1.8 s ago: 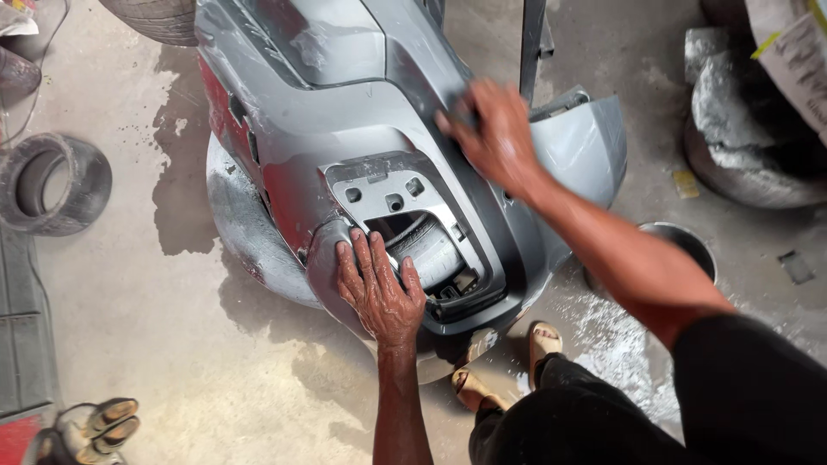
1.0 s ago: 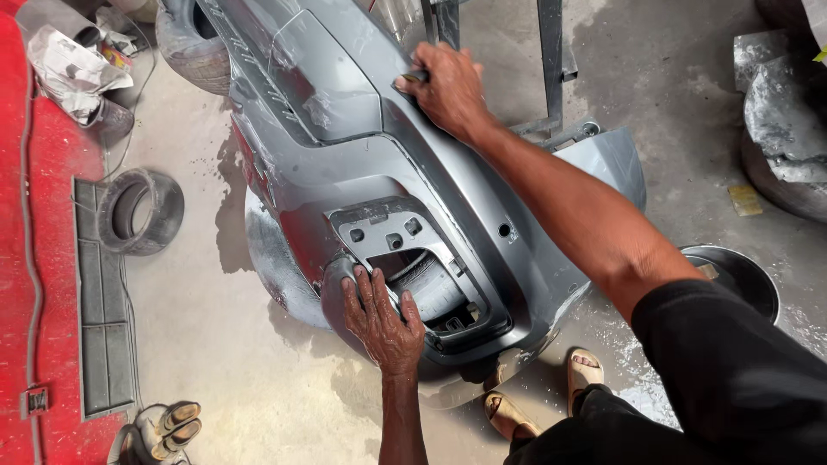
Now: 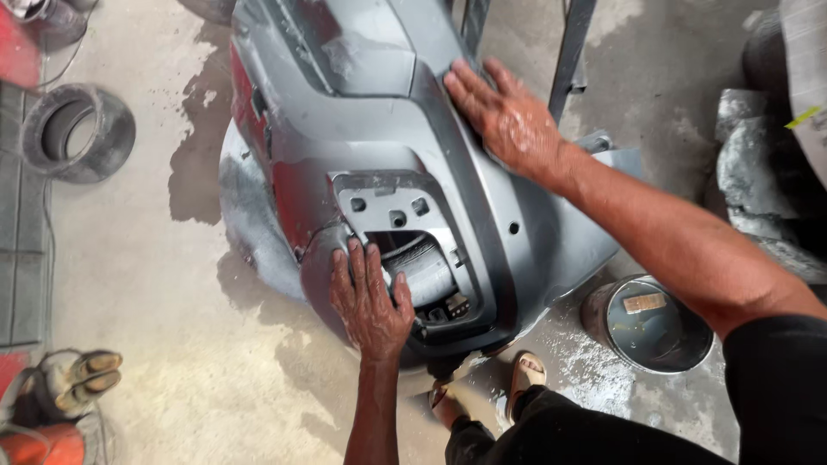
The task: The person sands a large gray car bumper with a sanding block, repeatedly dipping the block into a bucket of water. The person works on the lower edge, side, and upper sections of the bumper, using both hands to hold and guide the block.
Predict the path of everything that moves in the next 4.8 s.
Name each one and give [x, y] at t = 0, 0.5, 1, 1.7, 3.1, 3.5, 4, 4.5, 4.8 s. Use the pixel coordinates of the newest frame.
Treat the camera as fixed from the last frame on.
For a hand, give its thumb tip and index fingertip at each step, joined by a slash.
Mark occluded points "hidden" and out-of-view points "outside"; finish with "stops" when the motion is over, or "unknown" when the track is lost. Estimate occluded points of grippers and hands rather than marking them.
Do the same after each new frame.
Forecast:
dark gray sanding block: [476, 78] [522, 189] [520, 200] [445, 65] [419, 14] outside outside outside [446, 45]
left hand: [398, 275]/[368, 247] [399, 277]/[371, 250] [397, 274]/[369, 246] [397, 277]/[370, 250] [410, 284]/[384, 259] [409, 286]/[383, 259] [411, 291]/[386, 265] [414, 296]/[389, 271] [401, 293]/[376, 269]
right hand: [473, 106]/[443, 65] [525, 213]/[495, 175] [520, 226]/[491, 189] [454, 99]/[438, 62] [440, 33]/outside [422, 8]/outside outside outside [463, 64]/[439, 32]

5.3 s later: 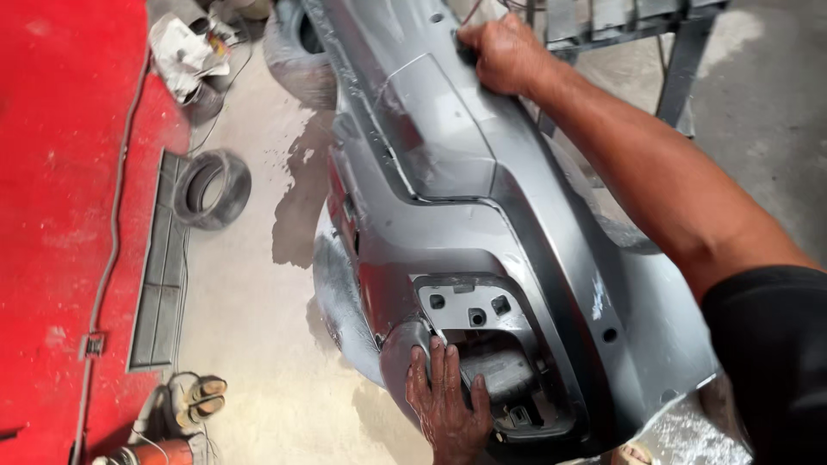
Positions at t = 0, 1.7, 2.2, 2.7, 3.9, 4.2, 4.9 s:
dark gray sanding block: [465, 46] hidden hidden hidden [549, 164] [555, 160] [541, 149]
left hand: [476, 374]/[448, 347] [505, 366]/[479, 336] [508, 363]/[482, 332] [511, 362]/[483, 331] [492, 362]/[467, 331] [494, 363]/[470, 332] [508, 354]/[483, 323]

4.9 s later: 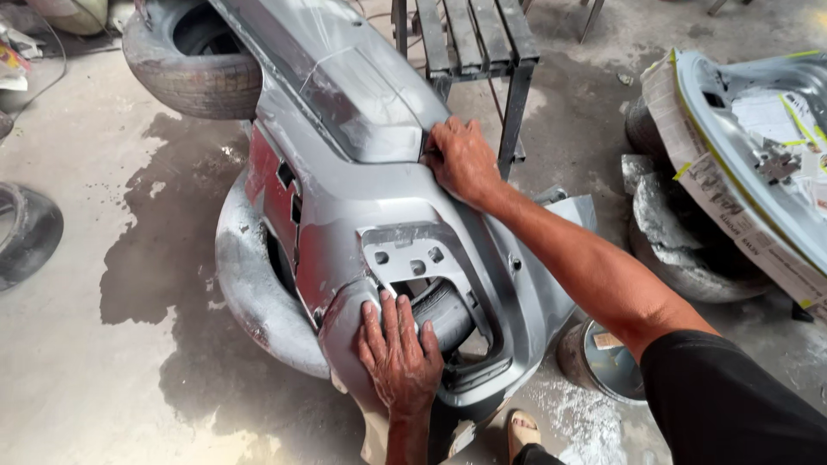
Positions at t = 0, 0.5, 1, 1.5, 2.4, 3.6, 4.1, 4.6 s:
dark gray sanding block: [432, 147] [434, 113] [367, 148] [368, 150] [404, 135] hidden hidden hidden
left hand: [425, 323]/[400, 298] [425, 323]/[401, 297] [400, 338]/[376, 314] [401, 341]/[378, 317] [418, 331]/[397, 308] [439, 334]/[419, 310] [448, 330]/[428, 305] [445, 322]/[426, 298]
right hand: [432, 165]/[440, 156] [419, 134]/[432, 121] [381, 172]/[382, 159] [370, 178]/[369, 161] [389, 162]/[399, 144] unknown

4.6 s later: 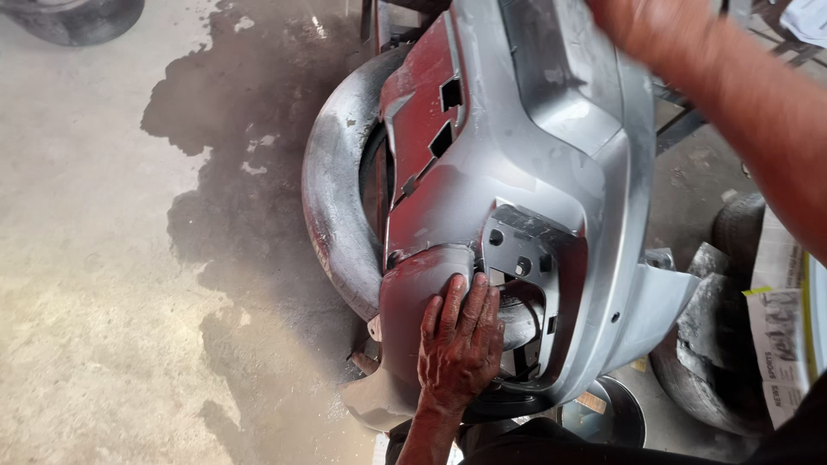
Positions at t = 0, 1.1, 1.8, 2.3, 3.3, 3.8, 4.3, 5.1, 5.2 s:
dark gray sanding block: hidden outside [585, 1] outside [534, 31] [567, 17] outside [568, 68] [541, 19]
left hand: [497, 320]/[493, 288] [492, 330]/[487, 296] [496, 329]/[489, 294] [494, 329]/[487, 296] [478, 326]/[472, 295] [492, 325]/[484, 293] [488, 328]/[482, 296] [478, 321]/[470, 288] [475, 322]/[469, 290]
right hand: [602, 40]/[576, 24] [565, 45]/[527, 19] [564, 44]/[531, 22] [554, 29]/[524, 11] [521, 72]/[509, 57] [542, 51]/[519, 20] [538, 43]/[514, 34] [542, 99]/[507, 84] [519, 70]/[518, 64]

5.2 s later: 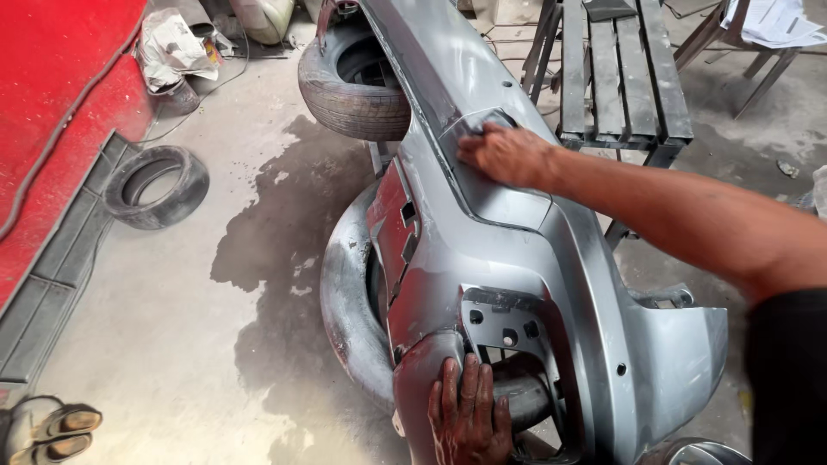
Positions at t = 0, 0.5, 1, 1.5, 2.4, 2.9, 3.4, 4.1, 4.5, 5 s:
dark gray sanding block: [486, 127] [498, 105] [523, 130] [526, 144] [537, 260] [494, 361] [490, 307] [404, 259] [390, 234] [363, 217]
left hand: [502, 397]/[486, 365] [509, 398]/[494, 364] [506, 406]/[490, 375] [489, 398]/[474, 367] [441, 362]/[411, 333] [494, 381]/[469, 320] [505, 336]/[510, 297] [406, 268]/[410, 236] [394, 274]/[403, 236] [366, 219]/[364, 203]
right hand: [481, 167]/[482, 160] [485, 139]/[468, 127] [514, 159]/[483, 138] [508, 173]/[484, 152] [516, 303]/[499, 265] [519, 353]/[497, 328] [521, 270]/[519, 243] [519, 283]/[512, 263] [519, 286]/[514, 265] [520, 292]/[517, 268]

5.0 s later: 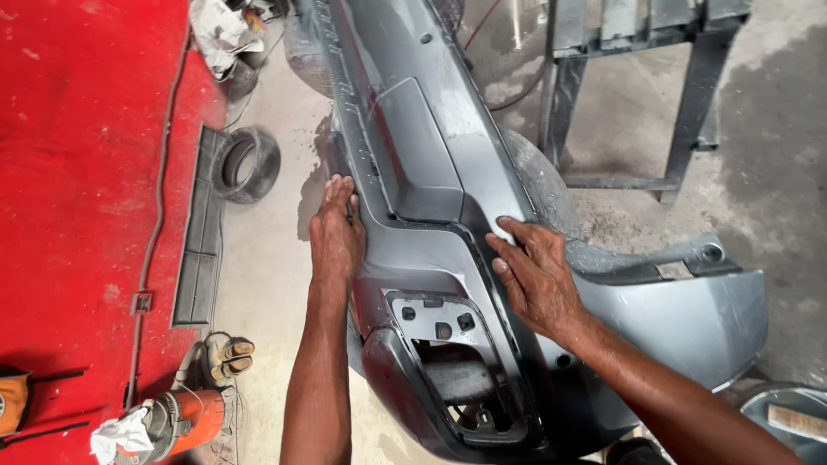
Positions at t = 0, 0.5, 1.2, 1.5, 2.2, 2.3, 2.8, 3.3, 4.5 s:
dark gray sanding block: [346, 196] [352, 175] [345, 131] [375, 251] [366, 210] [390, 251] [403, 242] [386, 231] [432, 287]
left hand: [348, 198]/[346, 182] [355, 168]/[352, 150] [346, 127]/[345, 112] [374, 246]/[370, 218] [380, 225]/[375, 203] [389, 249]/[383, 224] [437, 261]/[423, 231] [406, 249]/[391, 226] [447, 300]/[431, 277]
right hand: [496, 261]/[490, 237] [503, 257]/[496, 236] [507, 263]/[500, 240] [507, 261]/[500, 238] [519, 246]/[513, 227] [522, 242]/[515, 226] [531, 232]/[524, 219] [528, 226]/[528, 214] [645, 208]/[640, 192]

